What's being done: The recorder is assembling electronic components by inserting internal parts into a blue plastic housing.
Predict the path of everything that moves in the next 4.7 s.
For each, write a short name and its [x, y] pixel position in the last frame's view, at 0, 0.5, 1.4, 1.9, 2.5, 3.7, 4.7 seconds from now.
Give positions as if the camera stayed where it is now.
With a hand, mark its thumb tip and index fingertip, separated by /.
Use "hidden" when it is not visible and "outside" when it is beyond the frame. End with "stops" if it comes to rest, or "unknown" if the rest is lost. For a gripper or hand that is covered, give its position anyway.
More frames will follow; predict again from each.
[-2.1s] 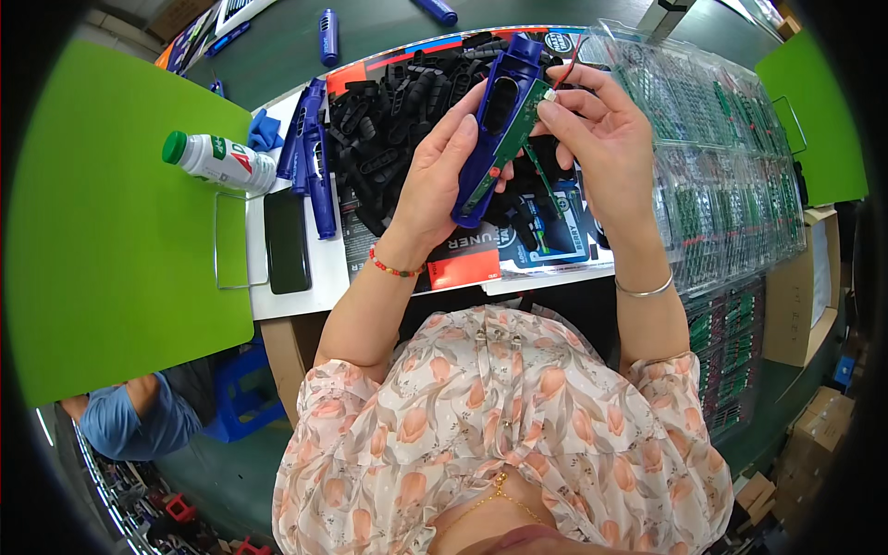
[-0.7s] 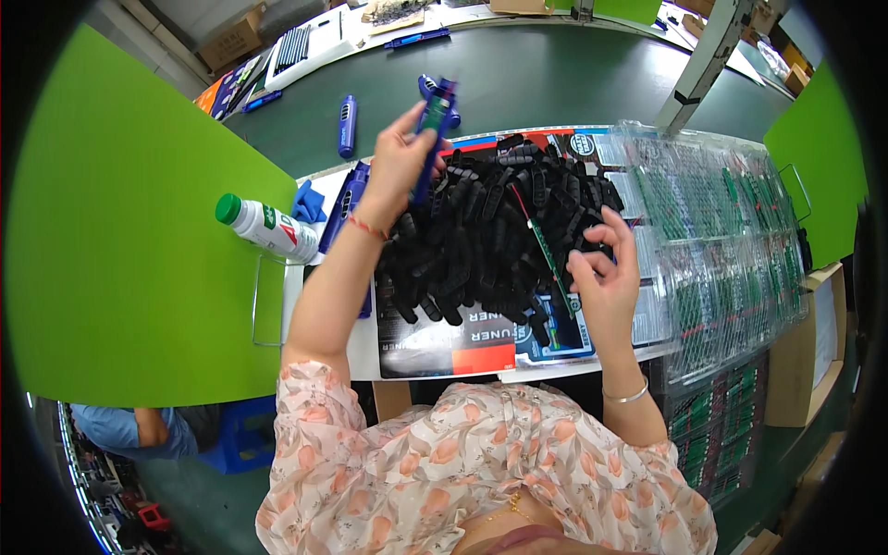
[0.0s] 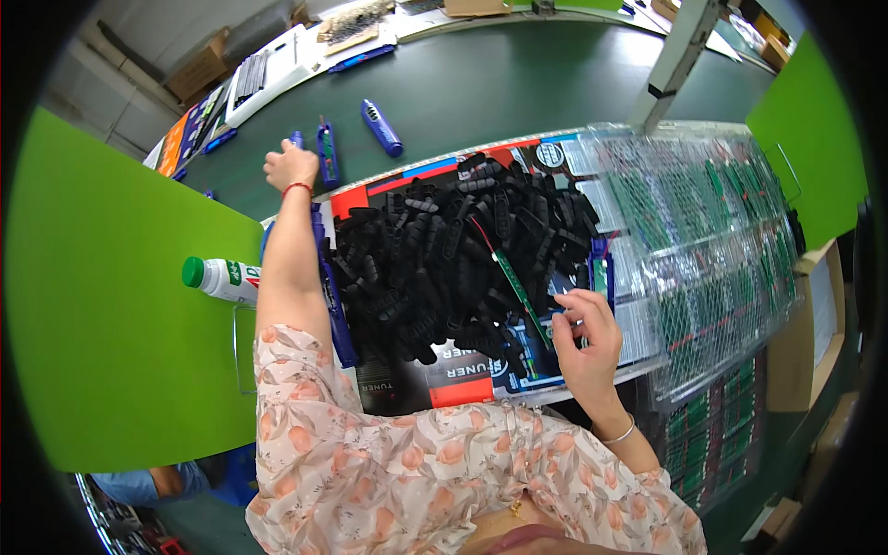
blue plastic housing: [296, 144] [323, 139] [340, 118] [505, 143] [541, 325] [562, 332] [555, 333]
blue plastic housing: [382, 126] [382, 126] [350, 126] [523, 163] [536, 196] stops
green circuit board with wires: hidden hidden hidden hidden hidden [758, 206] [653, 360]
black rubber button insert: hidden [558, 278] [582, 285] [584, 277] [547, 281] [552, 302] [554, 294]
left hand: [300, 154]/[286, 146] [314, 135]/[315, 114] [357, 137]/[332, 130] [502, 184]/[477, 153] [523, 277]/[546, 255] [550, 323]/[554, 286] [535, 304]/[548, 273]
right hand: [559, 318]/[560, 299] [551, 283]/[553, 269] [588, 298]/[604, 274] [588, 288]/[595, 274] [566, 278]/[570, 262] [757, 216]/[759, 209] [670, 305]/[685, 266]

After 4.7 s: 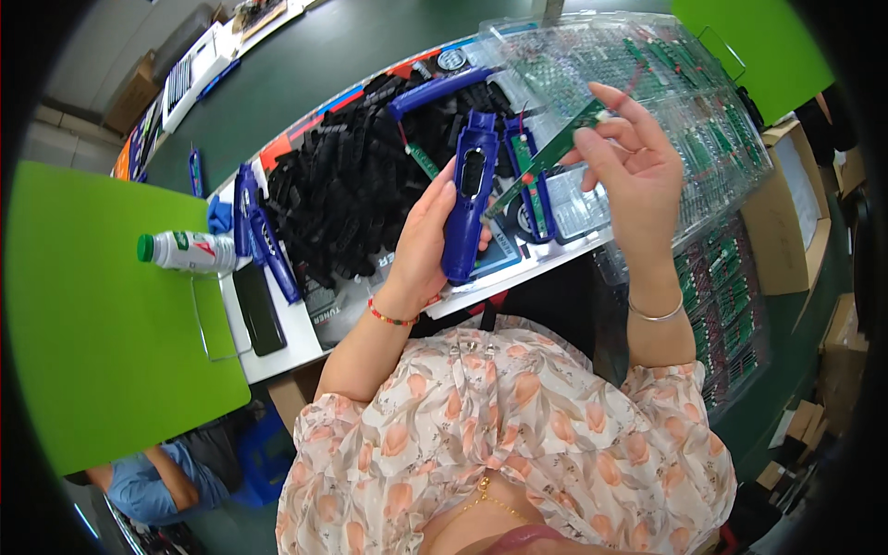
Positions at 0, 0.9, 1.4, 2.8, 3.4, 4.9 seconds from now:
blue plastic housing: [469, 197] [430, 201] [431, 204] [282, 78] [224, 147] [224, 147]
blue plastic housing: [437, 92] [437, 92] [437, 92] [437, 92] [437, 92] [440, 220]
green circuit board with wires: [547, 157] [446, 213] [435, 213] [281, 71] [226, 142] [226, 142]
black rubber button insert: [472, 172] [451, 172] [451, 174] hidden hidden hidden
left hand: [450, 182]/[464, 156] [430, 185]/[436, 148] [431, 190]/[442, 155] [282, 79]/[275, 62] [387, 49]/[387, 46] [419, 208]/[435, 177]
right hand: [581, 134]/[587, 94] [485, 184]/[481, 148] [475, 176]/[473, 151] [490, 201]/[489, 183] [479, 157]/[477, 141] [486, 169]/[481, 153]

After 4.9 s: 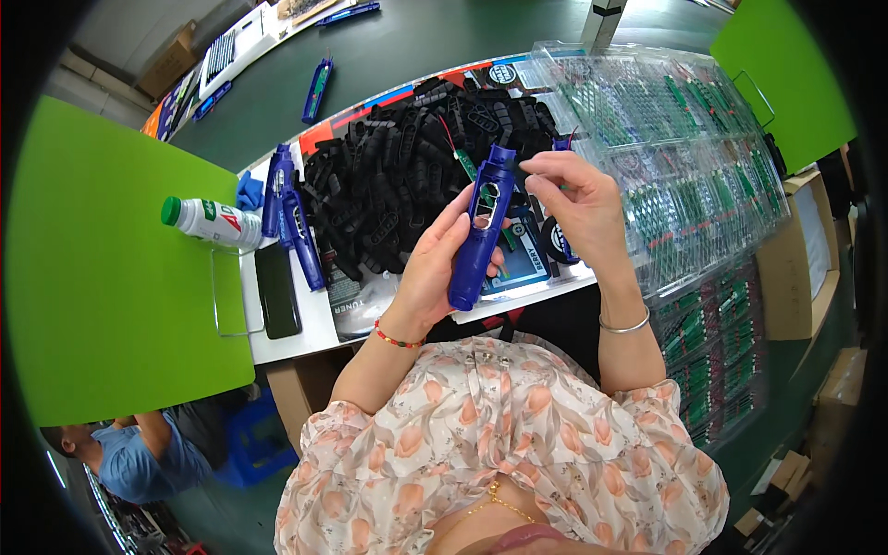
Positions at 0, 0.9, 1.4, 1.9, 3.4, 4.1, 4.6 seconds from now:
blue plastic housing: [481, 228] [477, 240] [446, 241] [431, 223] [455, 230] [464, 201] [353, 53]
blue plastic housing: [562, 150] [562, 150] [562, 150] [562, 150] [562, 150] [562, 150] [566, 195]
green circuit board with wires: [470, 171] [470, 171] [470, 171] [502, 165] [449, 237] [464, 188] [352, 44]
black rubber button insert: [542, 180] [480, 219] [446, 222] [435, 199] hidden hidden hidden
left hand: [462, 213]/[478, 185] [476, 244]/[471, 199] [449, 245]/[435, 204] [410, 213]/[423, 182] [445, 215]/[461, 182] [469, 206]/[462, 162] [354, 50]/[352, 38]
right hand: [531, 185]/[528, 169] [491, 221]/[494, 159] [495, 178]/[502, 161] [530, 141]/[529, 127] [480, 208]/[480, 181] [478, 188]/[507, 130] [579, 219]/[584, 204]

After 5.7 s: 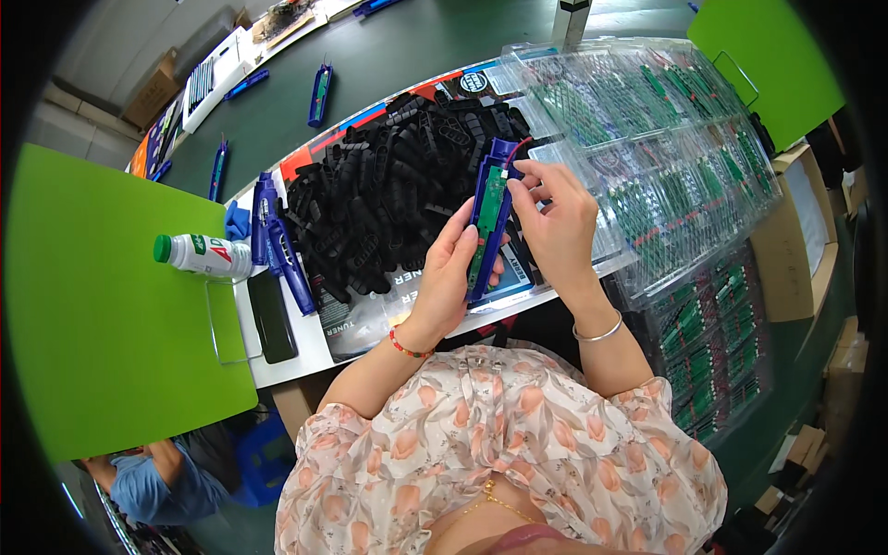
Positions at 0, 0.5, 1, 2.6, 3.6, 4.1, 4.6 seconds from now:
blue plastic housing: [488, 219] [494, 228] [472, 232] [474, 221] [331, 75] [287, 105] [287, 105]
blue plastic housing: [290, 266] [290, 266] [290, 266] [290, 266] [290, 266] [290, 266] [280, 248]
green circuit board with wires: [488, 215] [499, 219] [477, 239] [472, 221] [331, 71] [287, 103] [287, 103]
black rubber button insert: hidden hidden hidden hidden [531, 197] [528, 212] [514, 208]
left hand: [473, 227]/[479, 196] [477, 237]/[476, 202] [456, 236]/[472, 202] [476, 241]/[471, 205] [313, 87]/[311, 92] [280, 113]/[280, 110] [299, 265]/[275, 237]
right hand: [516, 185]/[522, 167] [527, 176]/[531, 174] [506, 197]/[504, 176] [489, 202]/[526, 137] [521, 223]/[518, 195] [530, 217]/[527, 201] [526, 211]/[523, 196]

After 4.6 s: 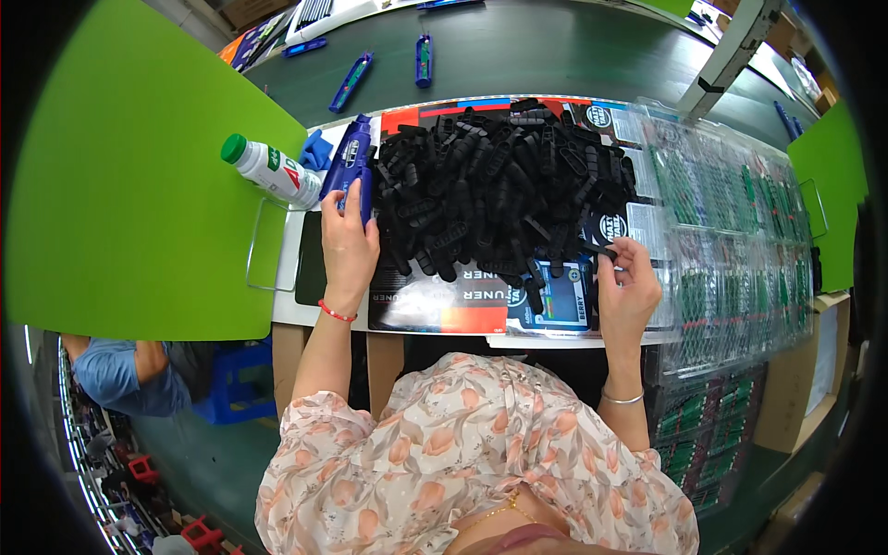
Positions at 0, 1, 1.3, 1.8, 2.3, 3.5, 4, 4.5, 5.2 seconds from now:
blue plastic housing: [358, 194] [567, 312] [558, 278] [572, 276] [572, 281] [581, 265] [570, 251] [560, 256] [564, 264]
green circuit board with wires: hidden hidden hidden hidden hidden [749, 182] [647, 243] [575, 269] [561, 268]
black rubber button insert: [599, 250] [582, 229] [602, 229] [587, 268] [576, 264] [561, 238] [569, 223] [565, 228] hidden
left hand: [369, 218]/[356, 181] [572, 292]/[579, 246] [540, 252]/[562, 222] [550, 249]/[576, 247] [561, 261]/[581, 251] [547, 240]/[560, 211] [550, 230]/[561, 197] [545, 234]/[558, 198] [548, 244]/[565, 210]
right hand: [608, 257]/[613, 243] [595, 237]/[597, 215] [611, 240]/[617, 223] [602, 261]/[606, 249] [585, 261]/[593, 250] [756, 176]/[753, 172] [666, 238]/[670, 218] [584, 270]/[594, 255] [583, 252]/[592, 217]

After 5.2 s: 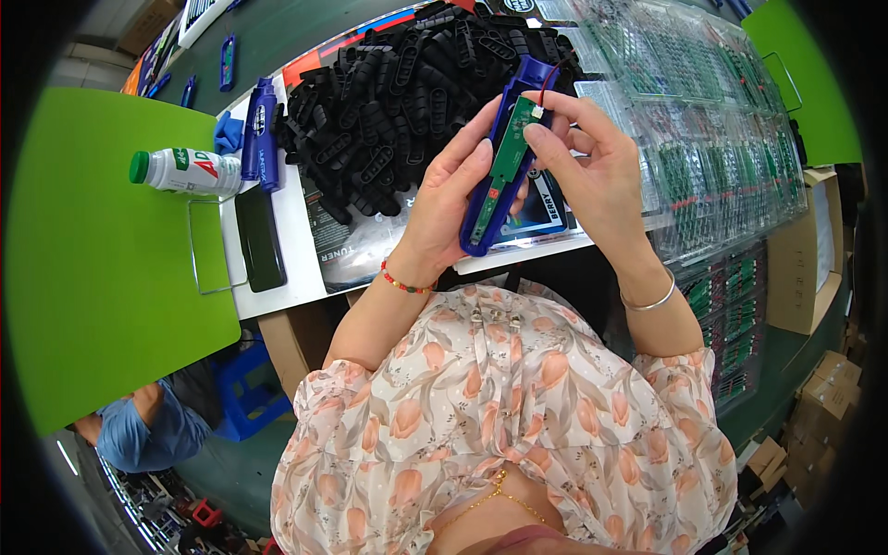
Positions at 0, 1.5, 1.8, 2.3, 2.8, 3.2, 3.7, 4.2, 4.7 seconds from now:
blue plastic housing: [506, 157] outside outside stops
blue plastic housing: [264, 133] [264, 133] [268, 127] [277, 116] [400, 136] [470, 164] [477, 164] [473, 153] [464, 136]
green circuit board with wires: [505, 164] outside outside stops
black rubber button insert: hidden [528, 157] [536, 149] [527, 152] [484, 121] [472, 137] [478, 138] [490, 125] [493, 103]
left hand: [486, 143]/[498, 101] outside outside [281, 148]/[263, 113] [370, 152]/[369, 96] [454, 172]/[456, 126] [474, 170]/[468, 129] [491, 152]/[473, 105] [495, 126]/[476, 86]
right hand: [531, 141]/[531, 99] [524, 170]/[531, 150] [543, 162]/[542, 144] [545, 154]/[545, 134] [513, 120]/[514, 97] [491, 133]/[487, 119] [488, 137]/[500, 67] [709, 47]/[707, 45] [731, 67]/[727, 58]

